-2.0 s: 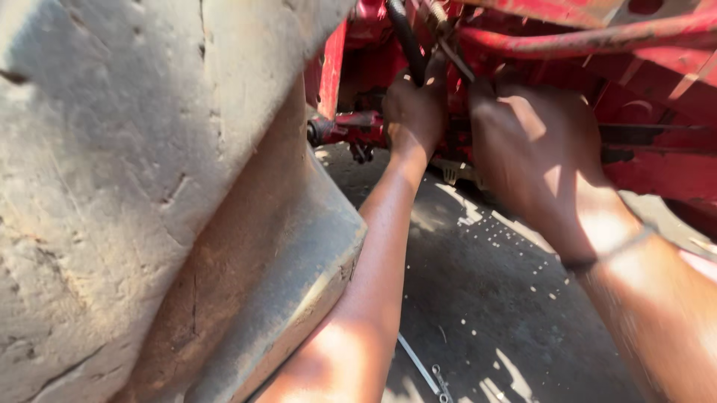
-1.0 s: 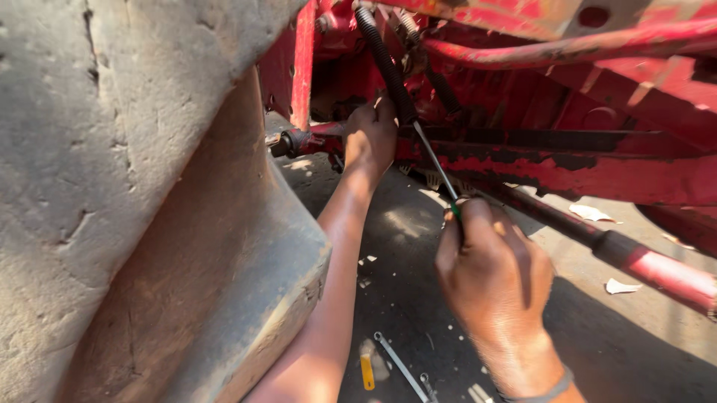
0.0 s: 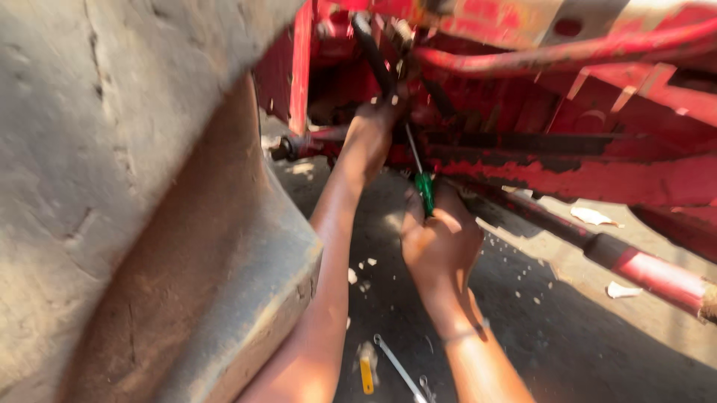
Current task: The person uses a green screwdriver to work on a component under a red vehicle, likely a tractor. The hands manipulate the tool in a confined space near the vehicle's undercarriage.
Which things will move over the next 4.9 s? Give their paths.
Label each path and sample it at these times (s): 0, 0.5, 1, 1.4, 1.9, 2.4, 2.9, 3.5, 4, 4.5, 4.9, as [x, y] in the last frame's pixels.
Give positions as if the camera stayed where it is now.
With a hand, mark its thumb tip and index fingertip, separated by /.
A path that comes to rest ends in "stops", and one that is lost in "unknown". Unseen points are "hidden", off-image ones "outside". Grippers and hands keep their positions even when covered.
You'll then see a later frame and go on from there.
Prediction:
right hand: [411, 188]/[423, 187] [410, 186]/[419, 193] [413, 196]/[415, 203] [410, 183]/[423, 183] [414, 193]/[413, 196] [413, 186]/[421, 183] [406, 190]/[416, 190] [405, 189]/[419, 193] [399, 193]/[411, 192] [405, 191]/[405, 190] [423, 176]/[396, 190]

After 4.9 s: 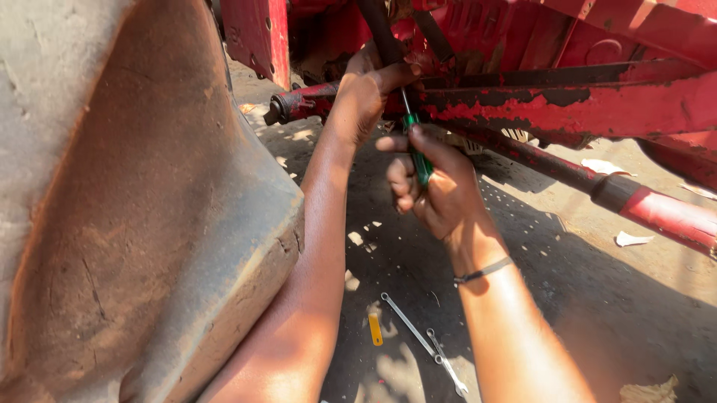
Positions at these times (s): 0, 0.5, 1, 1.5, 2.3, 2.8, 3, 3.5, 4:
right hand: [422, 126]/[394, 144] [420, 132]/[396, 140] [431, 131]/[400, 144] [422, 126]/[389, 146] [412, 138]/[391, 155] [424, 135]/[390, 146] [401, 150]/[412, 152] [403, 141]/[397, 138] [420, 136]/[397, 146]

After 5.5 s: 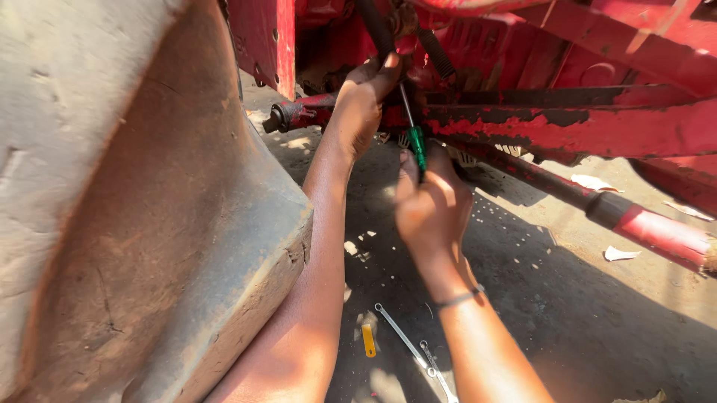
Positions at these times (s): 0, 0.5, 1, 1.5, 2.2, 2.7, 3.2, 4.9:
left hand: [398, 47]/[415, 58] [402, 48]/[418, 53] [400, 49]/[416, 55] [403, 42]/[418, 48] [401, 49]/[414, 56] [406, 43]/[418, 53] [406, 45]/[417, 55] [393, 60]/[406, 75]
right hand: [406, 150]/[418, 149] [399, 156]/[416, 152] [405, 153]/[409, 167] [407, 159]/[408, 161] [406, 155]/[419, 159] [432, 134]/[401, 154] [443, 136]/[402, 155] [404, 153]/[420, 158]

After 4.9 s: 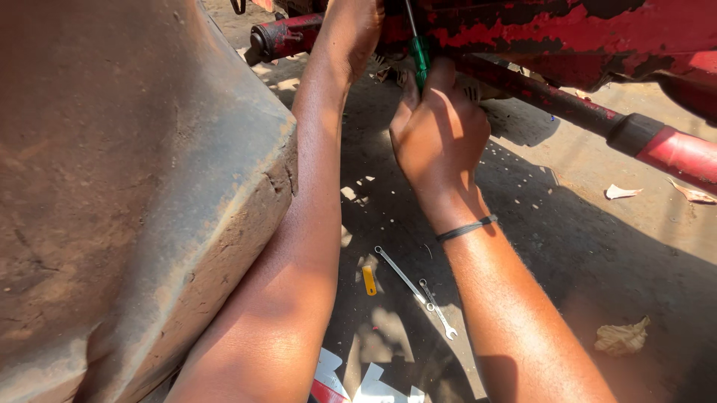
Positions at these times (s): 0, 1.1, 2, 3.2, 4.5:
right hand: [404, 74]/[422, 81] [433, 53]/[406, 80] [408, 75]/[428, 74] [409, 73]/[426, 85] [409, 75]/[430, 79]

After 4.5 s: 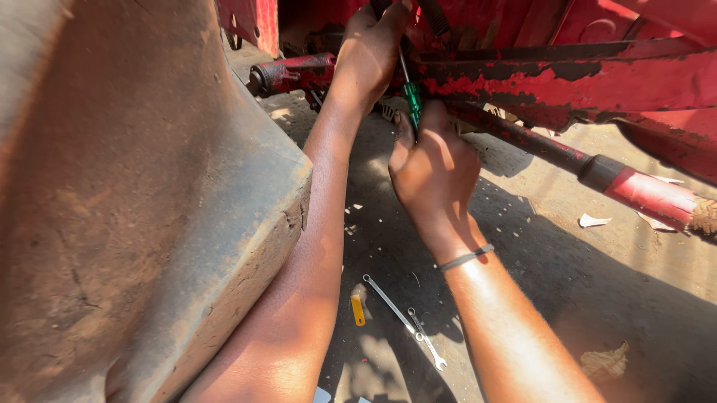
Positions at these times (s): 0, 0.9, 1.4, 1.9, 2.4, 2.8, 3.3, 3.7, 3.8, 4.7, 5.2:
left hand: outside/[415, 14] outside/[417, 20] outside/[416, 22] outside/[420, 13] outside/[415, 11] outside/[410, 15] outside/[414, 16] outside/[417, 1] outside outside outside
right hand: [400, 116]/[419, 120] [402, 123]/[423, 134] [439, 95]/[399, 104] [403, 115]/[418, 114] [418, 113]/[394, 122] [408, 115]/[412, 121] [410, 116]/[409, 117] [422, 106]/[414, 130] [430, 100]/[414, 125] [432, 99]/[399, 120] [425, 109]/[413, 121]

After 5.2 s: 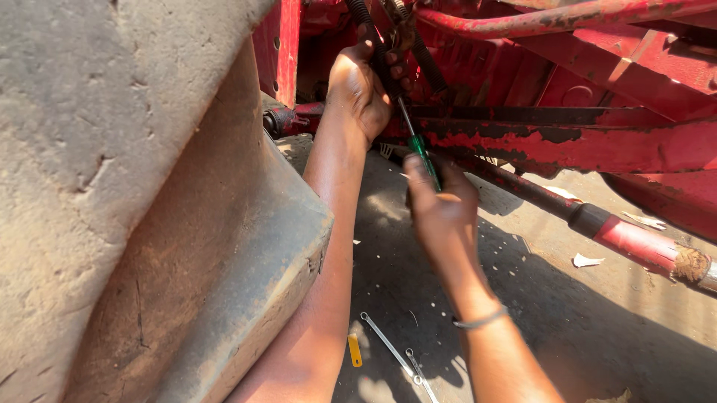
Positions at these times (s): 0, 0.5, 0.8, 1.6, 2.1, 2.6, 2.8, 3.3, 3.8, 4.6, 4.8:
left hand: [373, 21]/[387, 23] [370, 23]/[390, 28] [377, 20]/[399, 33] [392, 25]/[412, 39] [395, 25]/[411, 44] [389, 31]/[407, 43] [389, 26]/[410, 42] [391, 24]/[411, 44] stops
right hand: [426, 158]/[414, 168] [410, 167]/[415, 180] [408, 171]/[423, 177] [413, 162]/[417, 172] [407, 176]/[419, 182] [438, 147]/[399, 169] [404, 162]/[415, 175] [444, 152]/[404, 169] [403, 165]/[424, 176] [406, 169]/[423, 174] [428, 152]/[404, 168]

